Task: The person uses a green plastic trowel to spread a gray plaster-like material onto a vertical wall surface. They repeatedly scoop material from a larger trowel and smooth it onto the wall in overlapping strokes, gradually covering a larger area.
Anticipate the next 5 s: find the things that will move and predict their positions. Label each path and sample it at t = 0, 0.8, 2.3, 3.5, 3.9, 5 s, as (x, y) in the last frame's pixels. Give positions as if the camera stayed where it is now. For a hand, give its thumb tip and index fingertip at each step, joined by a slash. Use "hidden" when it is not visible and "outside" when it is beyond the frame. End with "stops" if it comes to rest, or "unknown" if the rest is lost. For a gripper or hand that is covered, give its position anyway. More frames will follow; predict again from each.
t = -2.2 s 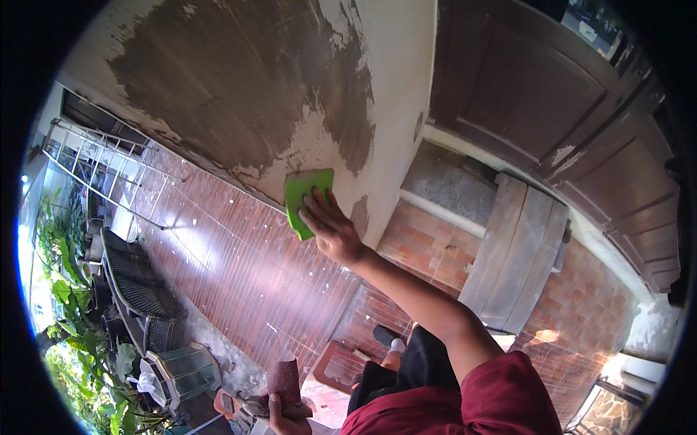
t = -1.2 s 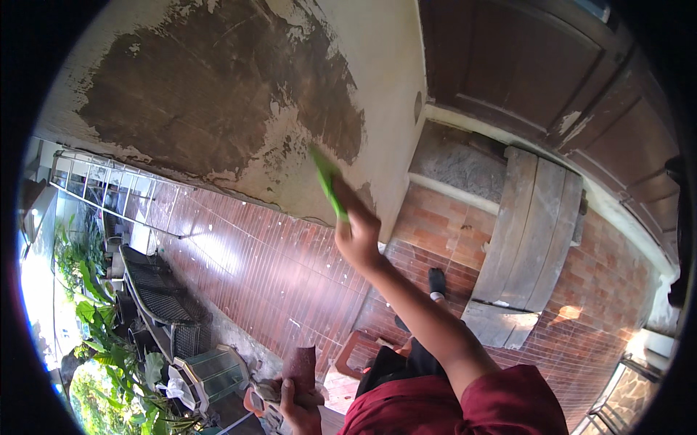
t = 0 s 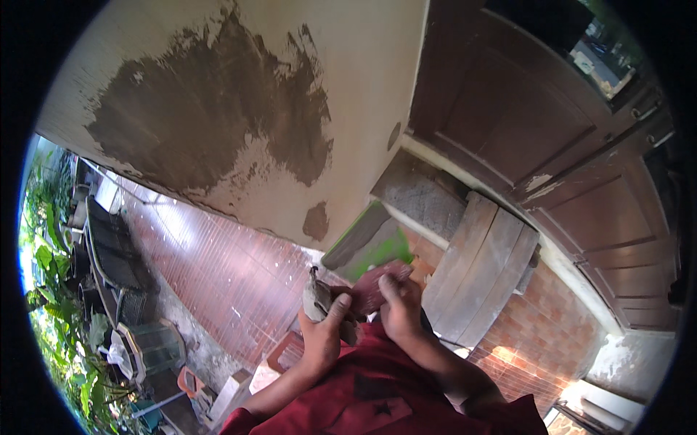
green plastic trowel: (368, 245) (378, 273) (375, 299) (390, 292) (396, 233) (346, 196)
small bag of gray plaster: (318, 299) (317, 337) (311, 323) (292, 311) (326, 320) (277, 328)
reddish-brown sandpaper: (374, 287) (420, 287) (421, 310) (432, 311) (416, 283) (325, 308)
left hand: (340, 295)/(342, 297) (332, 338)/(334, 343) (328, 330)/(324, 322) (302, 323)/(305, 309) (363, 345)/(339, 317) (315, 328)/(301, 305)
right hand: (385, 278)/(374, 270) (414, 286)/(406, 288) (415, 314)/(410, 319) (427, 316)/(423, 324) (412, 281)/(402, 279) (359, 217)/(381, 189)

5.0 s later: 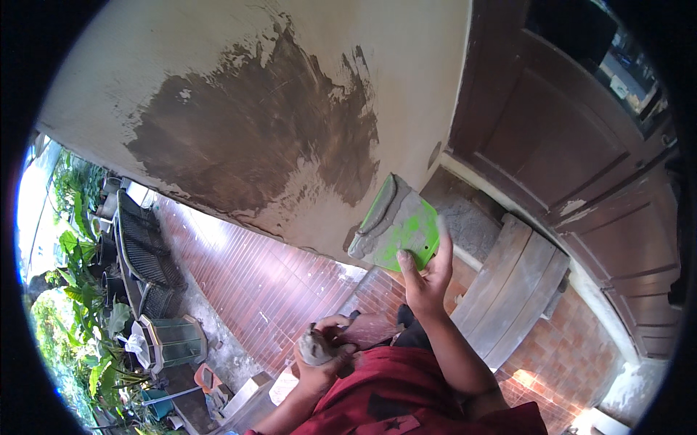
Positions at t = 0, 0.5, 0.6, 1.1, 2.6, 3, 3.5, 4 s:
green plastic trowel: (396, 226) (374, 250) (371, 249) (344, 223) (353, 235) (341, 227) (285, 182) (357, 238)
small bag of gray plaster: (317, 347) (276, 353) (269, 352) (238, 342) (220, 337) (224, 340) (220, 327) (216, 326)
reddish-brown sandpaper: (366, 331) (304, 342) (297, 343) (266, 334) (240, 327) (245, 330) (245, 319) (242, 318)
left hand: (354, 349)/(342, 326) (296, 354)/(281, 345) (289, 355)/(274, 346) (256, 345)/(245, 333) (225, 327)/(232, 323) (231, 333)/(237, 332) (230, 325)/(228, 320) (228, 322)/(225, 320)
right hand: (408, 248)/(430, 220) (375, 259)/(382, 249) (372, 256)/(379, 245) (342, 225)/(346, 210) (354, 238)/(356, 235) (342, 227)/(342, 222) (291, 175)/(299, 164) (358, 237)/(361, 233)

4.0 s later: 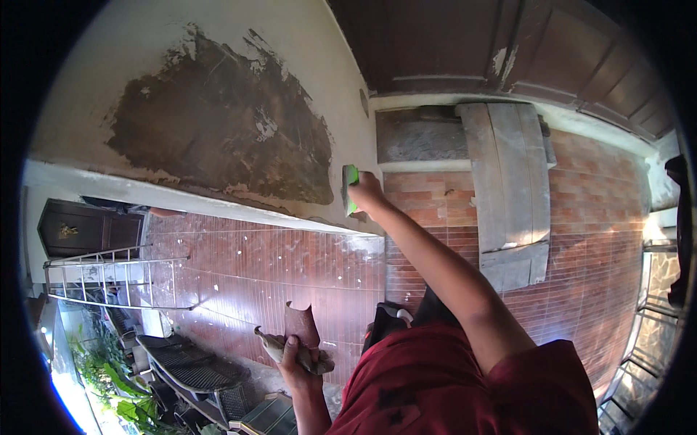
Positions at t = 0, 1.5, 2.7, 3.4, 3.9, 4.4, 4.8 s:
green plastic trowel: (350, 188) (341, 196) (359, 175) (294, 144) (269, 76) (360, 199) (344, 195)
small bag of gray plaster: (283, 350) (299, 349) (297, 342) (307, 330) (305, 325) (326, 328) (349, 325)
reddish-brown sandpaper: (302, 325) (319, 326) (317, 316) (327, 305) (329, 300) (343, 302) (364, 298)
left hand: (291, 338)/(288, 339) (306, 338)/(303, 338) (307, 329)/(299, 329) (316, 318)/(310, 318) (317, 313)/(315, 315) (335, 313)/(334, 317) (358, 311)/(355, 314)
right hand: (349, 186)/(350, 183) (345, 198)/(345, 188) (358, 171)/(360, 163) (294, 143)/(293, 139) (275, 77)/(271, 70) (364, 201)/(364, 190) (344, 195)/(343, 188)

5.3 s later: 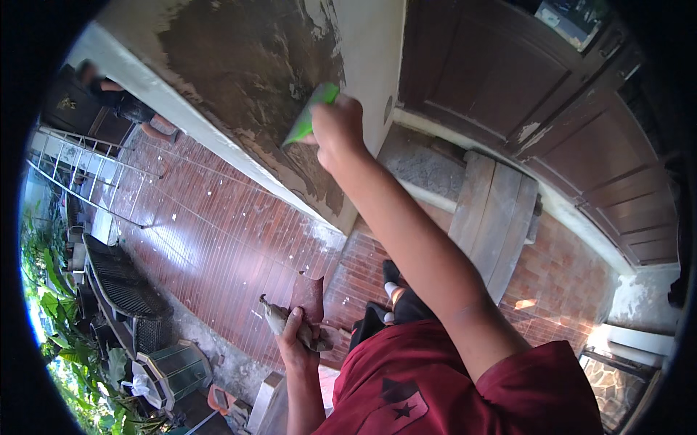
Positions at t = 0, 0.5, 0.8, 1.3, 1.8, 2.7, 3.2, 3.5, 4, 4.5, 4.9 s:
green plastic trowel: (309, 114) outside hidden (368, 166) (350, 174) (361, 64) (343, 159) (335, 135) (361, 168) (339, 156) (322, 84)
small bag of gray plaster: (283, 323) (292, 326) (299, 325) (299, 335) (321, 313) (303, 293) (322, 296) (326, 288) (323, 283) (332, 294) (315, 298)
reddish-brown sandpaper: (307, 297) (321, 303) (330, 303) (323, 311) (335, 286) (321, 263) (335, 277) (340, 271) (336, 265) (345, 273) (332, 273)
left hand: (297, 310)/(294, 311) (312, 319)/(302, 310) (319, 321)/(307, 306) (314, 326)/(309, 323) (327, 299)/(328, 302) (312, 279)/(310, 281) (326, 284)/(322, 283) (332, 276)/(328, 278) (325, 270)/(329, 271) (335, 282)/(331, 280) (326, 285)/(322, 289)
right hand: (314, 110)/(313, 102) outside unknown

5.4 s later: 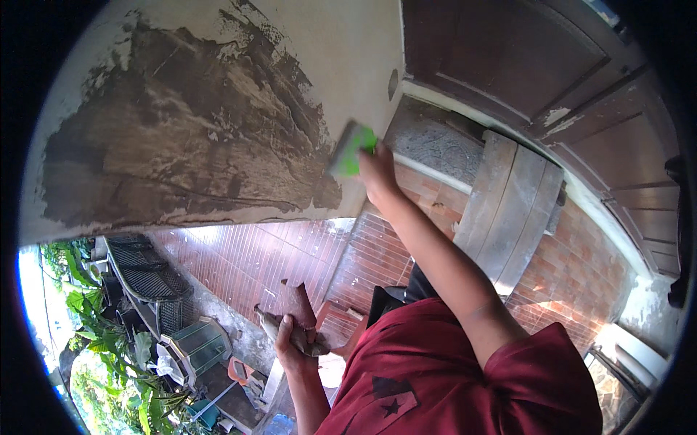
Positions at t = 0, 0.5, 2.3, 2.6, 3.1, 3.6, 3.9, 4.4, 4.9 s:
green plastic trowel: (353, 150) (313, 136) (317, 202) (357, 200) (358, 228) (357, 231) (349, 237) hidden hidden
small bag of gray plaster: (278, 330) (286, 330) (308, 332) (309, 321) (328, 280) (331, 266) (332, 263) (335, 269) (335, 270)
reddish-brown sandpaper: (295, 304) (303, 305) (324, 326) (325, 318) (348, 270) (348, 252) (350, 248) hidden hidden
left hand: (285, 318)/(288, 318) (290, 318)/(294, 318) (313, 325)/(318, 340) (312, 316)/(322, 325) (342, 276)/(332, 275) (345, 260)/(333, 259) (347, 256)/(335, 253) (351, 264)/(342, 261) (349, 264)/(339, 262)
right hand: (356, 149)/(355, 140) (314, 133)/(315, 125) (323, 216)/(318, 203) (363, 210)/(366, 200) (369, 238)/(370, 233) (368, 244)/(366, 240) (362, 249)/(360, 248) (329, 197)/(330, 189) (316, 184)/(317, 179)

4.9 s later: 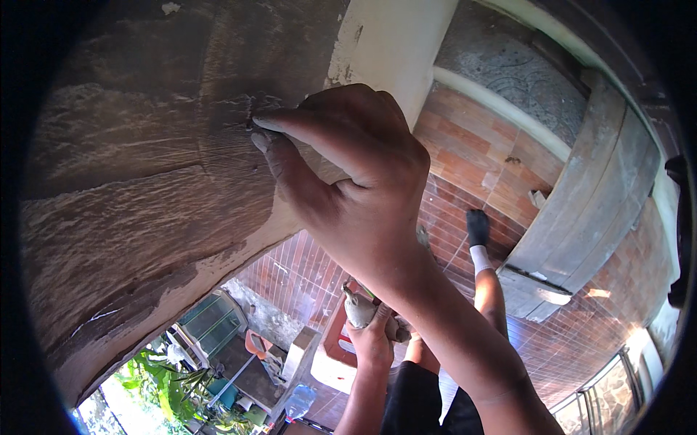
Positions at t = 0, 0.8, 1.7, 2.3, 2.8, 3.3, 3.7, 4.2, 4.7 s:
green plastic trowel: hidden (379, 272) (378, 267) (360, 268) (347, 268) (347, 264) (347, 261) (357, 265) (368, 270)
small bag of gray plaster: (360, 311) (353, 312) (342, 321) (338, 331) (337, 328) (339, 326) stops
reddish-brown sandpaper: hidden (390, 283) (380, 292) hidden hidden hidden hidden hidden (371, 292)
left hand: (389, 303)/(369, 288) (383, 304)/(361, 286) (373, 314)/(354, 291) (357, 308)/(350, 293) (357, 313)/(349, 296) (358, 311)/(345, 297) (358, 311)/(348, 298) (362, 313)/(348, 298) (359, 312)/(348, 304)
right hand: (279, 141)/(276, 124) (397, 164)/(396, 166) (448, 249)/(441, 239) (298, 235)/(268, 182) (298, 239)/(273, 190) (292, 229)/(270, 182) (290, 229)/(292, 192) (278, 222)/(266, 185) (413, 215)/(414, 203)

